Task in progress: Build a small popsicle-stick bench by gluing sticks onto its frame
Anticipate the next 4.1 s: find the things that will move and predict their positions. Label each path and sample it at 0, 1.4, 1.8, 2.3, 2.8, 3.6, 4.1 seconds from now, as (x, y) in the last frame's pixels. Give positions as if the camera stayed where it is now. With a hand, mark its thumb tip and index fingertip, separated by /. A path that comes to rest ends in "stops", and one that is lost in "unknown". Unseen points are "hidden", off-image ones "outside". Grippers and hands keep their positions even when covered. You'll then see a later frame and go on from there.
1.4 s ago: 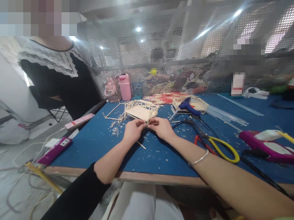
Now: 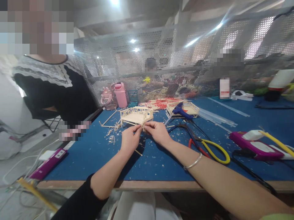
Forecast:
popsicle-stick bench: (137, 116) (139, 117) (140, 116) (139, 117) (134, 115) (137, 109) (130, 119)
left hand: (141, 128)/(143, 126) (143, 129)/(144, 128) (143, 127)/(144, 125) (143, 127)/(145, 126) (145, 124)/(143, 122) (142, 120)/(141, 118) (136, 136)/(135, 138)
right hand: (143, 127)/(141, 129) (144, 127)/(144, 128) (143, 126)/(144, 127) (144, 127)/(145, 129) (145, 126)/(138, 121) (145, 123)/(136, 118) (137, 126)/(135, 127)

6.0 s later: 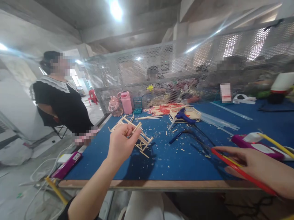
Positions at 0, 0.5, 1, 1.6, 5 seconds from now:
popsicle-stick bench: (136, 134) (148, 138) (152, 140) (155, 142) (164, 123)
red and yellow handled scissors: (225, 160) (166, 140) (169, 139) (172, 137) (207, 140)
left hand: (138, 129)/(126, 138) (148, 125)/(138, 135) (154, 124)/(145, 133) (159, 125)/(150, 129) (146, 155)/(140, 158)
right hand: (219, 165)/(210, 150) (162, 144)/(157, 141) (165, 146)/(161, 139) (168, 137)/(170, 150) (163, 121)/(163, 126)

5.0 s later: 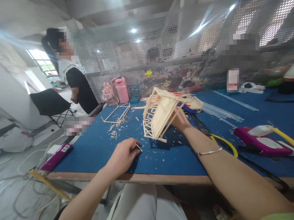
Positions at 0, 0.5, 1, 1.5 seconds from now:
popsicle-stick bench: (160, 114) (150, 112) (148, 119) (156, 112)
short thin wooden stick: (138, 147) (127, 140) (116, 134) (116, 134)
left hand: (138, 149)/(132, 152) (130, 127)/(124, 132) (137, 124)/(132, 123) (128, 115)/(130, 120)
right hand: (160, 112)/(159, 117) (158, 113)/(161, 121) (152, 122)/(151, 117) (162, 106)/(156, 107)

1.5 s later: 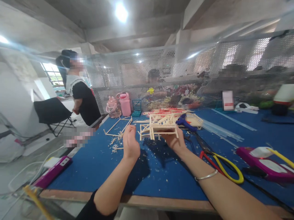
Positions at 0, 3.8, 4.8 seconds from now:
popsicle-stick bench: (160, 127) (146, 130) (144, 151)
left hand: (134, 129)/(136, 135) (158, 138)/(155, 137) (144, 156)/(144, 159)
right hand: (166, 122)/(160, 122) (153, 133)/(153, 131) (158, 136)/(159, 138)

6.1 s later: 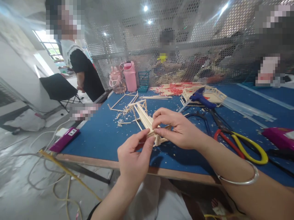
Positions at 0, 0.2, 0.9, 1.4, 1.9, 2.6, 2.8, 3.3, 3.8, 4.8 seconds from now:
popsicle-stick bench: (148, 124) (148, 123) (147, 122) (147, 122) (147, 122) (148, 122) (148, 121) (148, 120) (149, 120) (136, 96)
left hand: (151, 137)/(149, 130) (150, 132)/(151, 133) (142, 131)/(146, 129) (150, 130)/(149, 135) (147, 137)/(147, 130) (148, 134)/(149, 134) (146, 135)/(148, 132) (150, 135)/(152, 132) (143, 132)/(145, 126) (149, 97)/(144, 100)
right hand: (155, 129)/(154, 134) (155, 128)/(154, 133) (153, 128)/(154, 132) (156, 128)/(150, 128) (153, 133)/(148, 133) (152, 135)/(150, 134) (152, 136)/(150, 134) (154, 134)/(151, 134) (154, 135)/(152, 133) (187, 91)/(182, 88)

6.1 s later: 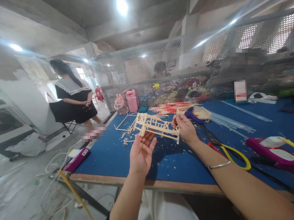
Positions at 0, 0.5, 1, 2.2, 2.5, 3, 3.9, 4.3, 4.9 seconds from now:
popsicle-stick bench: (157, 127) (158, 129) (161, 131) (160, 136) (160, 135) (160, 136) (154, 134) (158, 135) (158, 134)
left hand: (141, 132)/(147, 131) (146, 138)/(149, 136) (144, 138)/(144, 138) (140, 141)/(144, 142) (148, 149)/(151, 143) (168, 158)/(163, 144) (138, 151)/(141, 141) (144, 149)/(134, 134) (145, 148)/(139, 133)
right hand: (176, 115)/(175, 121) (177, 116)/(177, 120) (178, 117)/(176, 123) (174, 117)/(174, 124) (174, 118)/(175, 123) (177, 117)/(177, 121) (168, 124)/(170, 129) (168, 120)/(169, 126) (167, 121)/(169, 128)

